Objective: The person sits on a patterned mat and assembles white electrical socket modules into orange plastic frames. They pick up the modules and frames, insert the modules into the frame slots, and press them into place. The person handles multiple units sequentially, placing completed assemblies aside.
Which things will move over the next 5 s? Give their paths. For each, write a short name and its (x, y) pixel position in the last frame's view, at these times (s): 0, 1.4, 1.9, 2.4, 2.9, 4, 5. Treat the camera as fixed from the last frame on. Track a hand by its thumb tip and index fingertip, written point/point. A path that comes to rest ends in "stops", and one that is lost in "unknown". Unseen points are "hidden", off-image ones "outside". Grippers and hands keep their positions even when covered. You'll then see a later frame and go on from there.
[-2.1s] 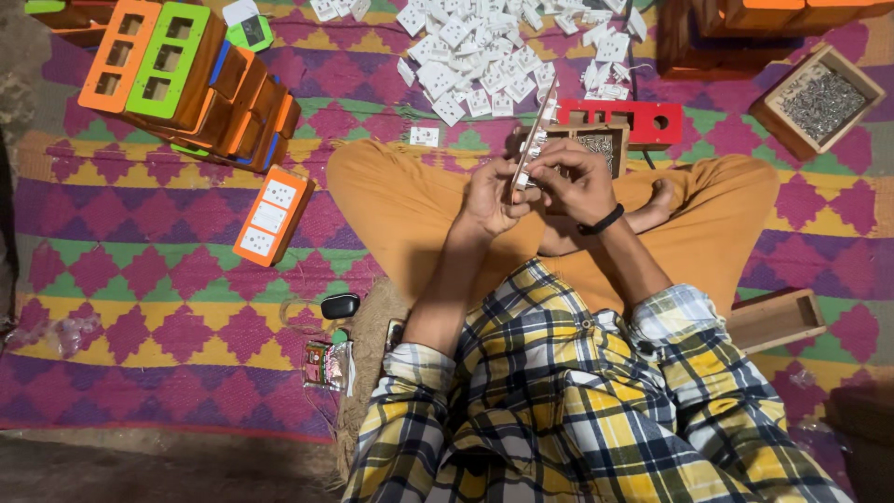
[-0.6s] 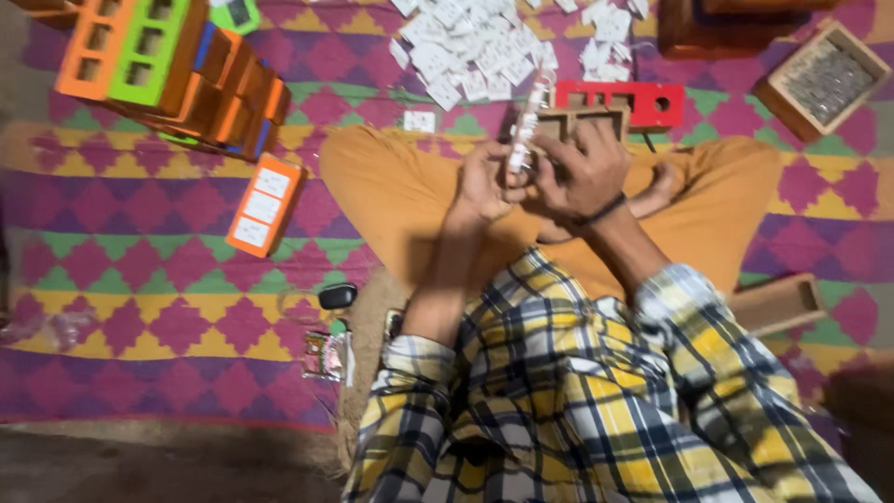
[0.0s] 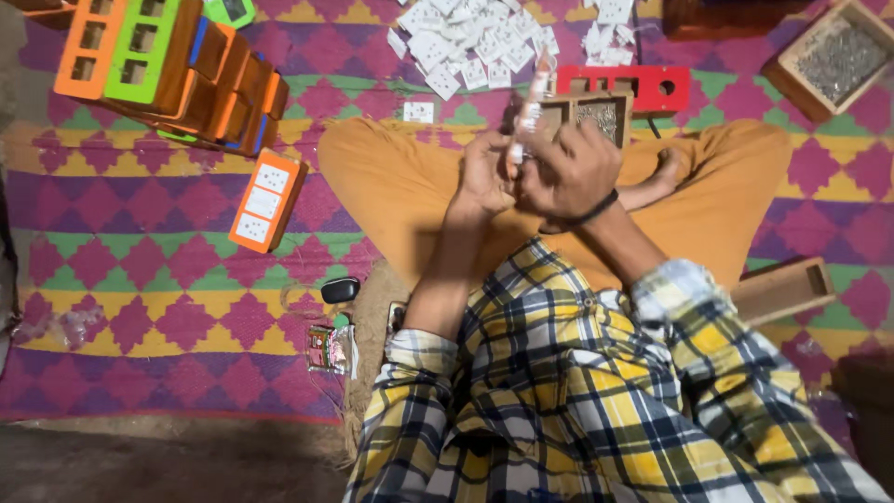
orange faceplate with white sockets: (531, 109) (877, 313) (855, 276) (552, 135) (307, 253) (303, 243) (291, 250)
wooden socket back box: (782, 291) (811, 301) (809, 284) (440, 160) hidden hidden hidden
left hand: (502, 136)/(522, 140) (571, 154)/(571, 121) (592, 189)/(596, 154) (526, 191)/(475, 139) (288, 269)/(278, 255) (330, 275)/(278, 274) (310, 280)/(247, 281)
right hand: (529, 158)/(527, 137) (862, 291)/outside (841, 268)/(893, 294) (639, 193)/(657, 177) (612, 167)/(625, 166) outside outside

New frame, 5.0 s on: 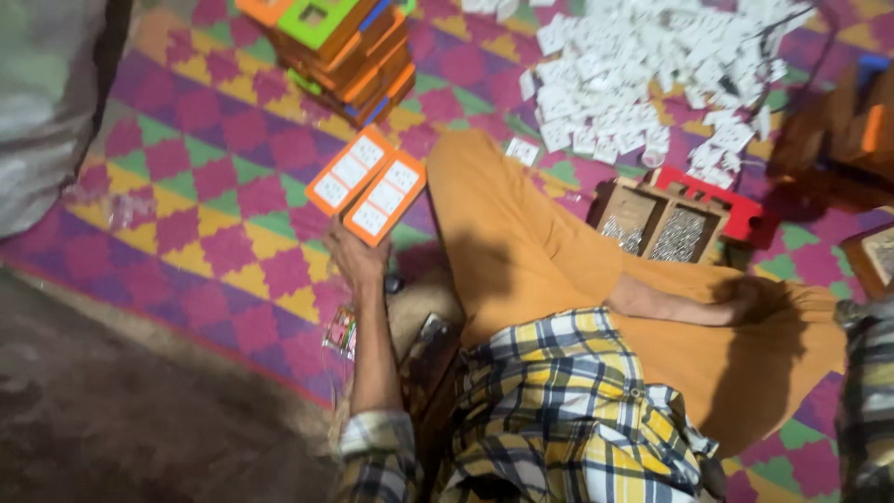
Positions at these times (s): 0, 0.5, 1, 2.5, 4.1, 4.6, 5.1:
empty orange three-slot faceplate: hidden (762, 244) (708, 313) (616, 214) (542, 139) (491, 98) (501, 99)
wooden socket back box: hidden (771, 258) (719, 318) (871, 454) (819, 464) hidden hidden
left hand: (387, 232)/(337, 207) (612, 253)/(604, 190) (652, 293)/(640, 274) (571, 239)/(581, 224) (544, 168)/(531, 150) (505, 124)/(488, 112) (511, 116)/(498, 112)
right hand: (877, 151)/(886, 137) (826, 277)/(839, 228) (791, 302)/(769, 282) outside (650, 215)/(655, 209) (626, 149)/(639, 156) (615, 118)/(621, 126)

